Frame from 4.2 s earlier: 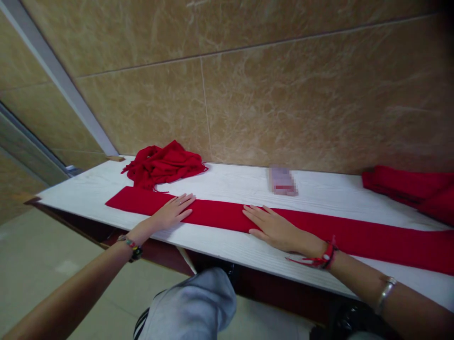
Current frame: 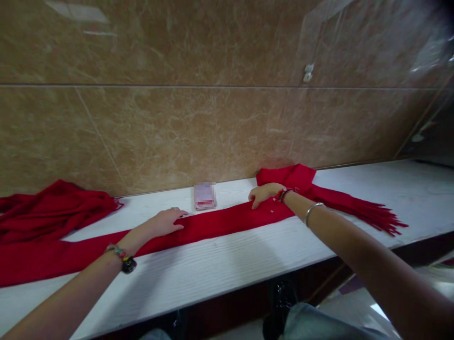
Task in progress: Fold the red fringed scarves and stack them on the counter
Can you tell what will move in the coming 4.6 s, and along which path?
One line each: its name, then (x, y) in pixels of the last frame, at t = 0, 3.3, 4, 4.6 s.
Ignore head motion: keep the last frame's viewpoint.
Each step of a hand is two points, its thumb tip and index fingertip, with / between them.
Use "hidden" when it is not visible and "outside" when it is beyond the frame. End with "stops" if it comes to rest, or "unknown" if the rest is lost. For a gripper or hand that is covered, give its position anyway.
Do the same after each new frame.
red fringed scarf: (192, 229) (187, 220) (198, 218) (199, 217)
left hand: (183, 226)/(188, 216) (168, 210)/(168, 203) (176, 222)/(180, 211) (179, 221)/(179, 209)
right hand: (254, 209)/(253, 207) (256, 200)/(254, 200) (292, 187)/(290, 184) (232, 214)/(227, 205)

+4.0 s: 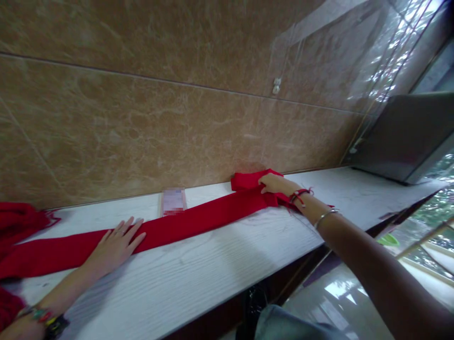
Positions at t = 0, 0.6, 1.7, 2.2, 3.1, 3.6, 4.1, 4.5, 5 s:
red fringed scarf: (163, 231) (165, 231) (162, 236) (142, 242) (120, 250) (144, 243) (154, 238) (149, 239) (119, 246)
left hand: (136, 238)/(142, 224) (139, 237)/(141, 222) outside outside outside/(6, 281) outside (65, 277)/(79, 254) (59, 276)/(72, 254) (57, 278)/(71, 252)
right hand: (263, 193)/(261, 190) (203, 225)/(198, 214) (115, 270)/(111, 251) (117, 271)/(112, 254) (123, 273)/(115, 257) (118, 274)/(114, 258) (117, 273)/(111, 252) (62, 284)/(70, 257) (205, 234)/(203, 217)

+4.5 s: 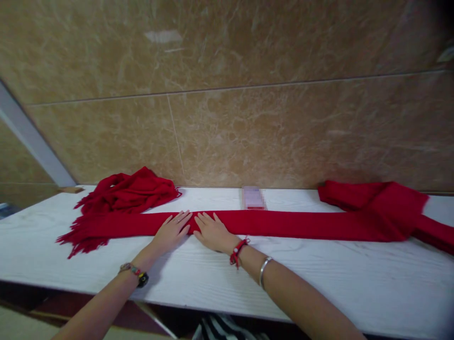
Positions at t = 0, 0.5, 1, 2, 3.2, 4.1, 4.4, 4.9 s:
red fringed scarf: (238, 223) (218, 221) (227, 218) (228, 218) (195, 221) (217, 210) (214, 210) (209, 211)
left hand: (188, 227)/(191, 215) (186, 228)/(190, 214) (203, 220)/(207, 209) (230, 226)/(234, 213) (224, 209)/(227, 207) (287, 219)/(284, 211) (269, 232)/(271, 224) (272, 225)/(275, 215)
right hand: (194, 233)/(194, 218) (291, 237)/(286, 218) (307, 220)/(301, 205) (372, 212)/(372, 212) (289, 211)/(287, 209) (308, 203)/(304, 192) (296, 209)/(291, 197) (297, 199)/(294, 193)

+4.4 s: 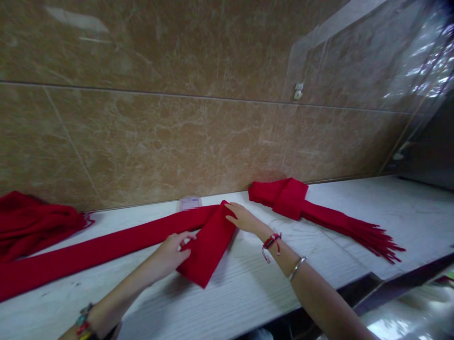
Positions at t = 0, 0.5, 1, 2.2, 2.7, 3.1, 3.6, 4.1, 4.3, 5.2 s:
red fringed scarf: (128, 241) (129, 242) (135, 239) (136, 240) (135, 240) (131, 240) (142, 241) (132, 246) (119, 250) (196, 233)
left hand: (192, 251)/(199, 240) (203, 239)/(208, 227) (206, 240)/(208, 224) (220, 219)/(225, 210) (226, 229)/(227, 218) (217, 245)/(217, 230) (133, 256)/(132, 235) (26, 285)/(36, 263) (23, 286)/(32, 268) unknown
right hand: (228, 216)/(224, 205) (231, 204)/(229, 199) (241, 200)/(237, 192) (231, 205)/(231, 195) (230, 219)/(233, 206) (228, 222)/(230, 208) (219, 218)/(222, 202) (147, 267)/(146, 242) (125, 273)/(125, 250) (219, 205)/(214, 206)

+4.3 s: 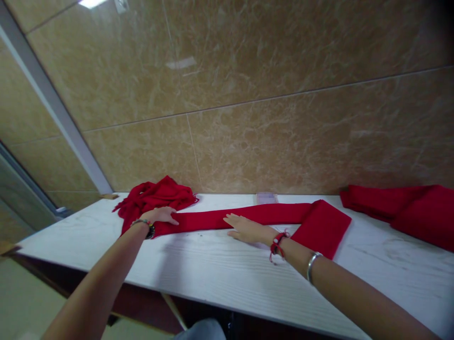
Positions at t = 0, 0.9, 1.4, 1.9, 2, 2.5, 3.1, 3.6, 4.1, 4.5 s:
red fringed scarf: (219, 219) (281, 222) (275, 220) (285, 219) (284, 217) (273, 216) (289, 220) (296, 223) stops
right hand: (228, 235)/(224, 220) (309, 200)/(301, 200) (286, 214)/(289, 206) (296, 210)/(288, 204) (304, 212)/(294, 208) (313, 230)/(303, 230) (336, 221)/(328, 220) (329, 214)/(321, 215) (315, 207)/(311, 207) (340, 209)/(336, 209)

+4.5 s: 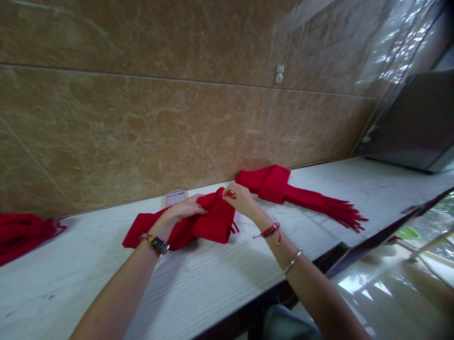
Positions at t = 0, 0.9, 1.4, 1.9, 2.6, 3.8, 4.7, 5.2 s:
red fringed scarf: (195, 225) (198, 226) (206, 239) (206, 229) (210, 229) (205, 239) (195, 225) (197, 225)
left hand: (209, 213)/(208, 198) (200, 214)/(208, 202) (216, 236)/(218, 205) (208, 227)/(212, 203) (214, 252)/(213, 211) (181, 229)/(180, 212) (143, 219)/(144, 214) (179, 229)/(179, 215)
right hand: (227, 199)/(224, 200) (244, 214)/(243, 216) (240, 228)/(234, 228) (237, 209)/(237, 211) (239, 220)/(239, 210) (237, 247)/(230, 212) (220, 197)/(218, 194) (220, 226)/(218, 211)

